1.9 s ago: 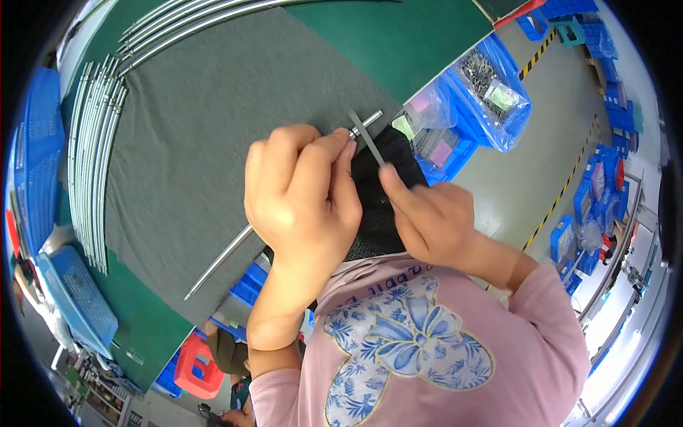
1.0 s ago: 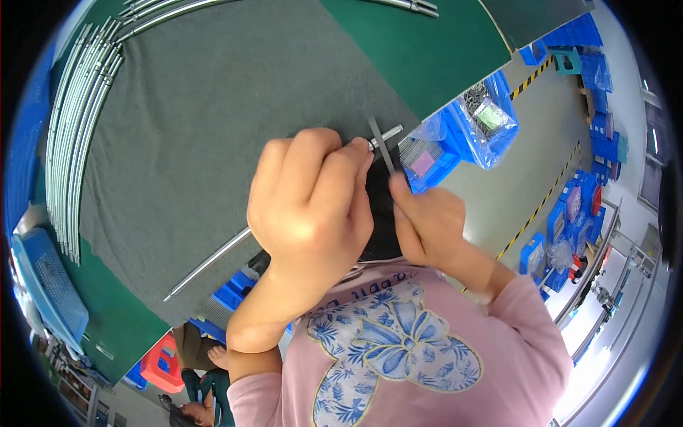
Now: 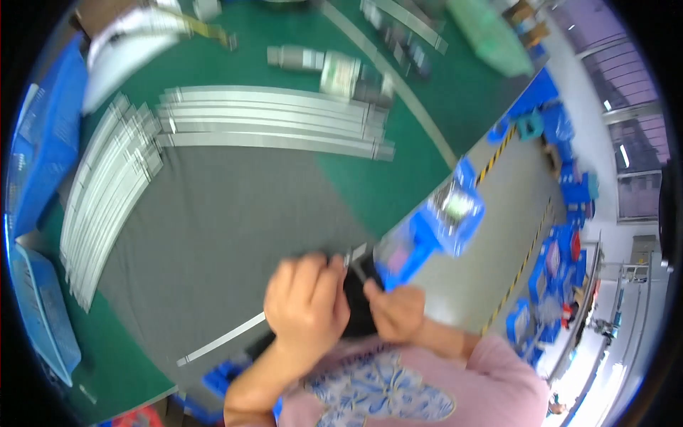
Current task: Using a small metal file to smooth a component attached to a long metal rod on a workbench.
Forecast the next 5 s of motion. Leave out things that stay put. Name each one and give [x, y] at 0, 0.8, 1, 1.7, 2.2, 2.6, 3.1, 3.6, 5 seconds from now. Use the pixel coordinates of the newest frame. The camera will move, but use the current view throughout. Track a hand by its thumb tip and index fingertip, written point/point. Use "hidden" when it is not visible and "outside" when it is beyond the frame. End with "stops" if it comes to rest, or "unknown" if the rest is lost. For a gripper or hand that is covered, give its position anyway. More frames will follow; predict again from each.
long steel rod with collar: [257, 319] [269, 310] [259, 317] [254, 320] [250, 321] [247, 322] [245, 323] stops
small flat metal file: [361, 274] [348, 221] [338, 228] [346, 230] [339, 236] [331, 235] [333, 234] [342, 271] [384, 222]
left hand: [335, 276]/[338, 262] [343, 260]/[341, 265] [337, 268]/[339, 267] [333, 275]/[332, 267] [330, 274]/[328, 266] [327, 272]/[327, 266] [323, 271]/[324, 266] [318, 271]/[318, 268] [315, 267]/[315, 266]
right hand: [375, 300]/[366, 278] [364, 265]/[357, 242] [363, 276]/[354, 253] [357, 278]/[347, 254] [364, 284]/[348, 260] [369, 291]/[348, 260] [358, 287]/[345, 260] [367, 304]/[356, 282] [383, 259]/[392, 245]

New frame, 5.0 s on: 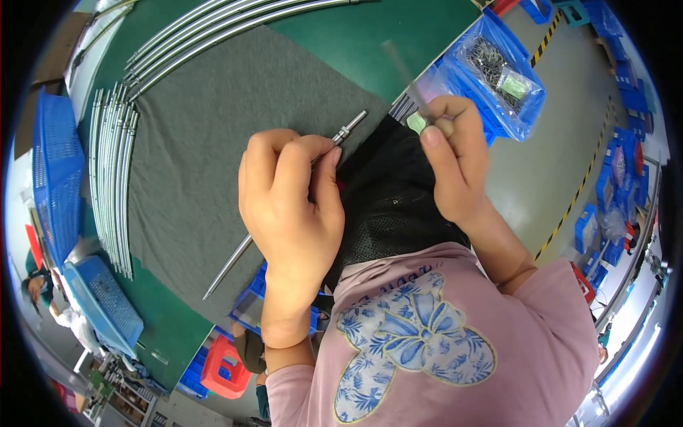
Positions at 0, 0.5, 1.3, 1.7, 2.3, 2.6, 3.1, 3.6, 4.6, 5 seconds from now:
small flat metal file: [409, 81] [369, 125] [366, 142] [364, 136] [364, 136] [374, 144] [362, 136] [332, 108] [349, 130] [307, 90]
left hand: [329, 153]/[325, 150] [316, 143]/[315, 134] [328, 144]/[324, 137] [331, 144]/[327, 137] unknown
right hand: [418, 130]/[428, 111] [409, 161]/[391, 128] [413, 200]/[381, 165] [422, 194]/[384, 157] [428, 191]/[384, 155] [442, 206]/[399, 165] [427, 197]/[383, 158] [385, 177]/[352, 137] [397, 188]/[370, 150] [374, 152]/[339, 118]

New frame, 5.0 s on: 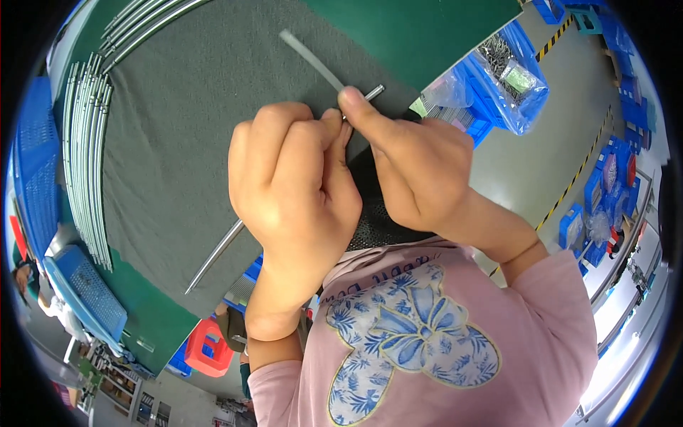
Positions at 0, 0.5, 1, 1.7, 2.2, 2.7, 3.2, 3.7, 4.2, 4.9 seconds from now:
long steel rod with collar: [237, 226] [239, 224] [234, 232] [235, 227] [235, 230] [150, 370] [183, 314] [309, 163] [227, 220] [231, 217]
small flat metal file: [316, 63] [372, 132] [432, 63] [436, 66] [395, 89] [367, 96] [334, 106] [378, 49] [387, 111] [367, 112]
left hand: [336, 129]/[333, 131] [334, 128]/[330, 129] [326, 129]/[322, 129] [329, 125]/[325, 126] [325, 129]/[322, 126] [100, 407]/[97, 404] [121, 399]/[114, 390] [328, 170]/[318, 136] [332, 134]/[333, 130] [336, 132]/[337, 128]
right hand: [384, 138]/[352, 99] [416, 182]/[399, 149] [388, 121]/[399, 126] [414, 120]/[435, 119] [379, 97]/[383, 86] [354, 121]/[347, 118] [331, 150]/[330, 187] [391, 103]/[389, 140] [426, 158]/[410, 126] [415, 182]/[389, 145]

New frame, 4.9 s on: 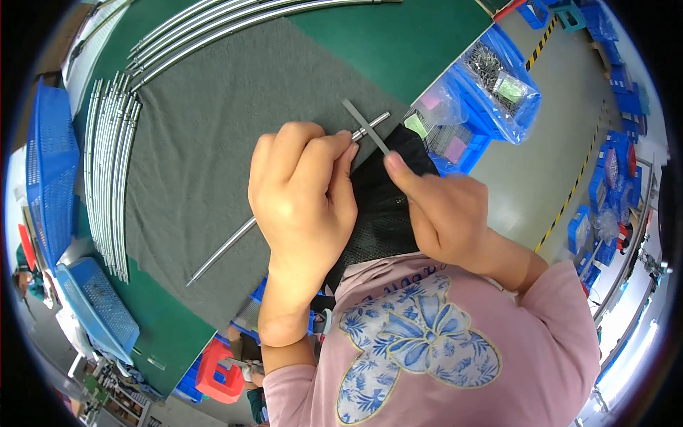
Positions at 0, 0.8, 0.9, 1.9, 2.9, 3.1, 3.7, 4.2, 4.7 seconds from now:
small flat metal file: [368, 129] [388, 143] [379, 128] [358, 92] [392, 133] [347, 94] [360, 93] [384, 141] [438, 87]
left hand: [341, 148]/[342, 143] [346, 151]/[345, 146] [346, 151]/[345, 145] [344, 162]/[348, 152] [348, 155]/[349, 149] [343, 158]/[344, 154] [345, 154]/[346, 149] [342, 152]/[340, 148] [338, 153]/[335, 148]
right hand: [417, 191]/[389, 157] [414, 189]/[389, 155] [413, 183]/[387, 150] [419, 173]/[385, 133] [420, 188]/[397, 150] [416, 175]/[378, 130] [409, 179]/[384, 141] [413, 191]/[386, 153] [435, 144]/[429, 113]

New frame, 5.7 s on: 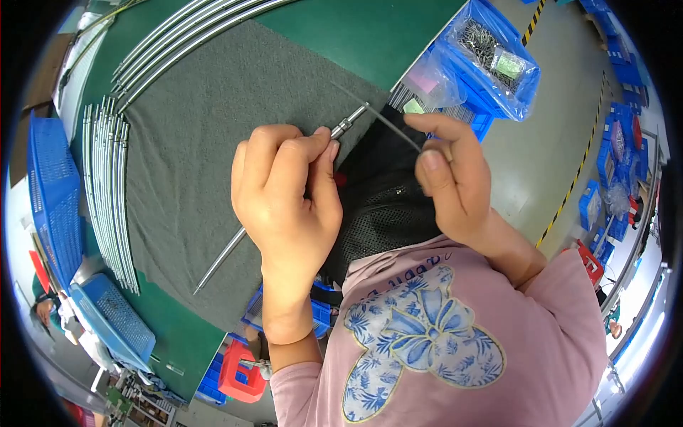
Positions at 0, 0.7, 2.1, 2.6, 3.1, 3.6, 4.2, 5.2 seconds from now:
long steel rod with collar: [239, 236] [240, 235] [246, 232] [247, 234] [249, 233] [252, 230] [247, 231] [235, 245]
small flat metal file: [384, 120] [339, 115] [368, 122] [336, 78] [346, 88] [380, 127] [374, 133] [404, 91]
right hand: [426, 146]/[411, 124] [393, 172]/[369, 133] [404, 174]/[375, 139] [394, 156]/[357, 120] [398, 158]/[363, 118] [436, 188]/[392, 145] [408, 172]/[378, 141] [354, 126]/[373, 127]

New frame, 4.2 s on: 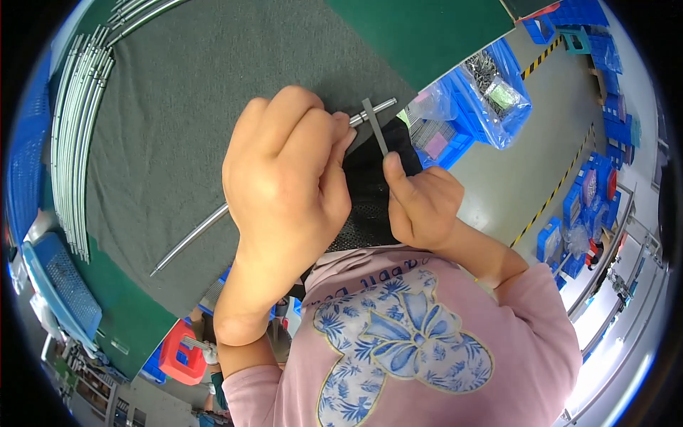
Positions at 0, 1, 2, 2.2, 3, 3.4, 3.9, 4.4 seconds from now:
long steel rod with collar: [222, 210] [207, 225] [202, 219] [204, 217] [215, 221] [218, 224] [232, 203] [243, 98]
small flat metal file: [377, 129] [425, 96] [395, 109] [370, 111] [350, 110] [367, 129] [366, 72] [390, 51]
left hand: [333, 134]/[334, 132] [320, 135]/[315, 132] [310, 129]/[318, 107] [307, 126]/[316, 106] [318, 130]/[328, 112] [323, 133]/[331, 118] [338, 123]/[352, 102] [375, 61]/[365, 44]
right hand: [399, 176]/[382, 139] [366, 117]/[383, 124] [428, 147]/[426, 116] [419, 160]/[403, 133] [399, 189]/[379, 152] [414, 199]/[387, 158] [434, 172]/[402, 126] [411, 78]/[391, 53]

